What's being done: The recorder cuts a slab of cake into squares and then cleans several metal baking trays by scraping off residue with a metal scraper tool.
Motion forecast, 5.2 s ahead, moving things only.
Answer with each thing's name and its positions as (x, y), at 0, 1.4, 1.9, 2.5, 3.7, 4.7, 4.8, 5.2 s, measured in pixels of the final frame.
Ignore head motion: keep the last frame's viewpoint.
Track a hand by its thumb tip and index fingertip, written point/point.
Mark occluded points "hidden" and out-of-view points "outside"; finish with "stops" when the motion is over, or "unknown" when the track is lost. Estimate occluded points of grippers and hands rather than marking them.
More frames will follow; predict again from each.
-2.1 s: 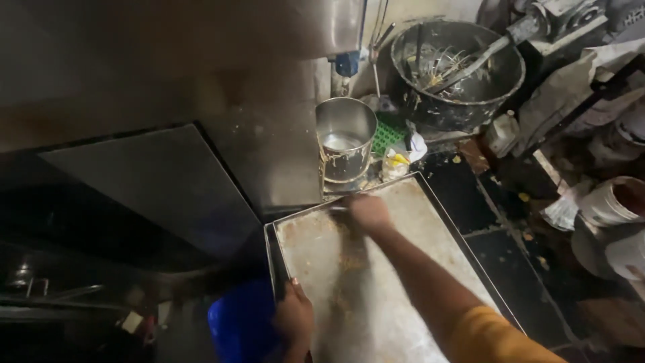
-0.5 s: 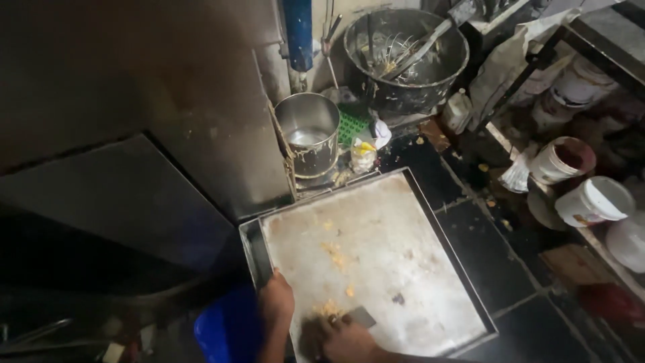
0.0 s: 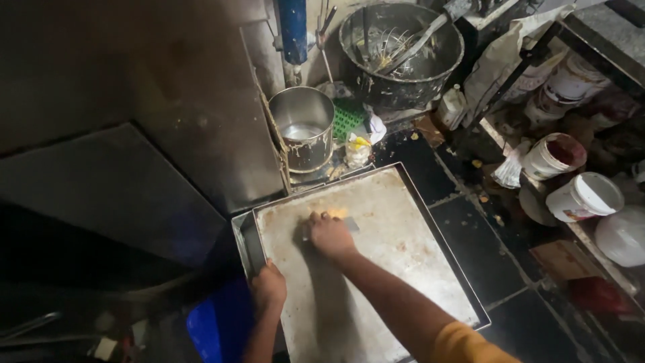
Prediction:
square metal baking tray: (358, 267) (331, 277) (331, 268) (306, 264) (324, 270) (339, 276) (340, 281) (335, 286)
flat metal scraper: (341, 225) (410, 239) (400, 273) (383, 281) (254, 337) (225, 255) (221, 243) (242, 262)
left hand: (271, 258)/(274, 275) (249, 274)/(250, 292) (243, 275)/(245, 296) (238, 318)/(240, 332) (242, 310)/(250, 328) (254, 334)/(254, 320) (254, 337)/(256, 330) (248, 341)/(252, 335)
right hand: (316, 238)/(316, 232) (398, 240)/(410, 241) (394, 283)/(399, 285) (376, 278)/(390, 255) (254, 348)/(267, 318) (234, 258)/(234, 249) (227, 249)/(231, 234) (235, 261)/(232, 243)

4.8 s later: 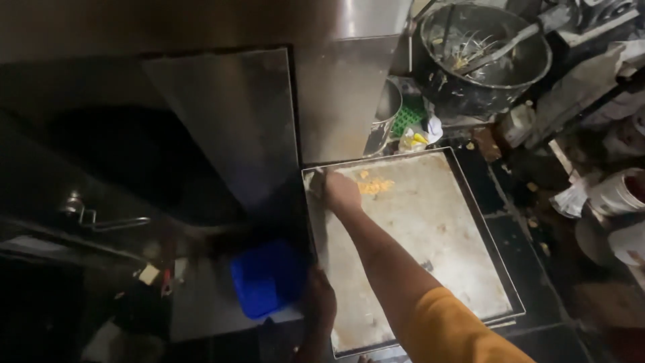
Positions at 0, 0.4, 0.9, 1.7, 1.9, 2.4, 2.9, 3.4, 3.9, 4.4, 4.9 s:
square metal baking tray: (405, 245) (404, 246) (391, 235) (389, 251) (390, 250) (398, 256) (438, 225) outside outside outside outside
flat metal scraper: (317, 182) (331, 202) (334, 298) (406, 312) (454, 261) (415, 232) (561, 258) (612, 301) outside outside outside
left hand: (320, 269)/(319, 266) (319, 269)/(319, 267) (307, 254)/(311, 270) (307, 269)/(300, 264) (316, 278)/(301, 265) (332, 274)/(320, 281) (399, 236)/(387, 229) (630, 272)/(637, 259) outside outside outside
right hand: (323, 187)/(327, 176) (325, 200)/(324, 184) (347, 315)/(348, 308) (416, 306)/(408, 304) (445, 250)/(462, 238) (411, 217)/(428, 215) (575, 257)/(576, 249) (642, 313)/outside outside outside outside

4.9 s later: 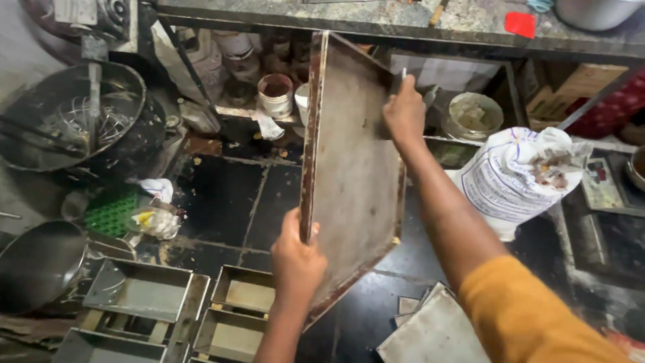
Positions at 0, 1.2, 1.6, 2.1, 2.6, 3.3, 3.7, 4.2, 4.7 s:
square metal baking tray: (355, 166) (331, 168) (316, 143) (330, 124) (335, 132) (346, 196) (241, 273) outside outside
flat metal scraper: (397, 91) (522, 108) (462, 99) (411, 129) (427, 135) (474, 128) (401, 178) (181, 305) outside
left hand: (317, 224)/(306, 206) (319, 207)/(311, 174) (306, 184)/(304, 147) (303, 188)/(293, 141) (300, 205)/(290, 157) (300, 264)/(295, 215) outside/(177, 325) outside unknown
right hand: (395, 94)/(407, 85) (498, 121)/(533, 118) (460, 102)/(482, 90) (407, 130)/(417, 115) (426, 139)/(436, 126) (447, 139)/(468, 132) (401, 182)/(405, 153) (177, 325)/(202, 314) outside

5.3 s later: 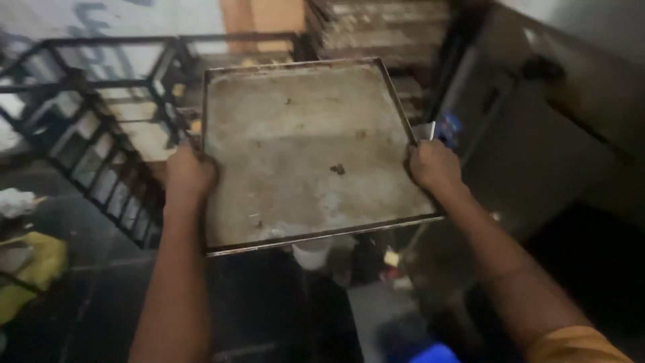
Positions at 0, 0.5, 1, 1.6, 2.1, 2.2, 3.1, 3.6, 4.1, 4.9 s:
square metal baking tray: (310, 151) (217, 6) (191, 22) (180, 4) outside outside (154, 23) stops
flat metal scraper: (426, 133) (340, 1) (299, 16) outside outside outside outside outside (421, 6) (553, 135)
square metal baking tray: hidden outside outside outside outside outside outside outside outside (378, 67)
left hand: (201, 157)/(197, 152) (111, 18)/(96, 7) (99, 33)/(97, 29) (113, 15)/(113, 18) outside/(115, 2) (115, 2)/(116, 2) outside outside (238, 21)/(238, 26) (319, 70)/(316, 80)
right hand: (410, 148)/(420, 154) (324, 29)/(338, 35) (287, 42)/(301, 46) (272, 7)/(279, 8) (272, 9)/(276, 11) (274, 12)/(278, 13) outside outside (417, 12)/(413, 19) (537, 159)/(528, 164)

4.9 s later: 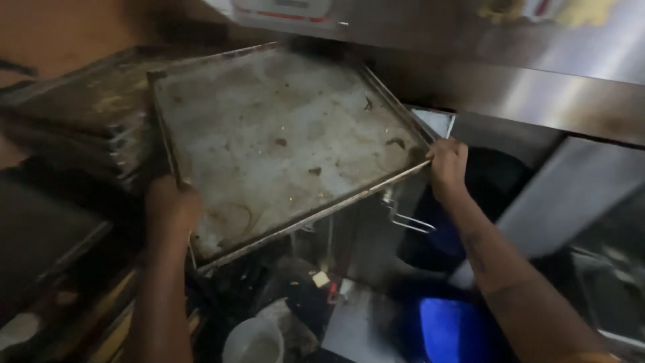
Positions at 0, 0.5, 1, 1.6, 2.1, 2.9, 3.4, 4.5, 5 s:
flat metal scraper: (433, 125) (552, 194) outside outside outside outside (597, 322) (558, 275) (605, 255)
square metal baking tray: (282, 151) (355, 177) (433, 204) (518, 268) (494, 304) (472, 318) (473, 320) (482, 329) (494, 339)
left hand: (188, 178)/(186, 189) (292, 205)/(289, 210) (378, 212)/(373, 216) (438, 235)/(431, 237) (443, 265)/(439, 269) (433, 298)/(425, 306) (431, 299)/(426, 305) (434, 300)/(426, 292) unknown
right hand: (435, 149)/(429, 154) (546, 221)/(537, 226) outside/(634, 305) outside outside outside (586, 328)/(619, 334) (558, 285)/(569, 281) (594, 259)/(621, 264)

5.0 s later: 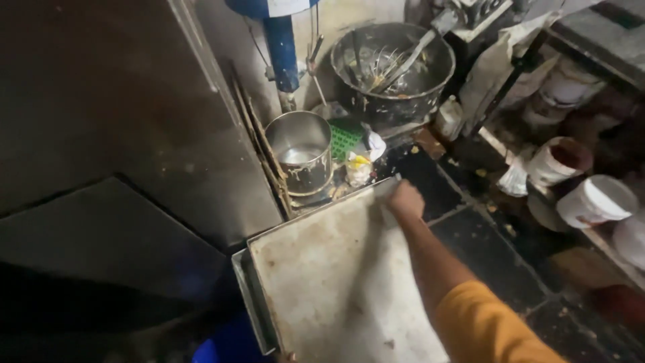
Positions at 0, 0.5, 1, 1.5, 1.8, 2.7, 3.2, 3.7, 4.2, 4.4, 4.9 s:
flat metal scraper: (389, 188) (287, 228) (247, 259) (259, 281) (270, 332) outside outside outside (336, 355) (397, 300) outside
square metal baking tray: (366, 295) (375, 299) (384, 303) (378, 317) (368, 316) (348, 311) (350, 298) (324, 295) (329, 290) (327, 302) (338, 288)
right hand: (384, 198)/(402, 188) (283, 240)/(301, 227) (248, 267)/(255, 259) (260, 290)/(263, 281) (267, 345)/(269, 332) outside outside outside outside/(350, 360) (403, 315)/(404, 307) outside

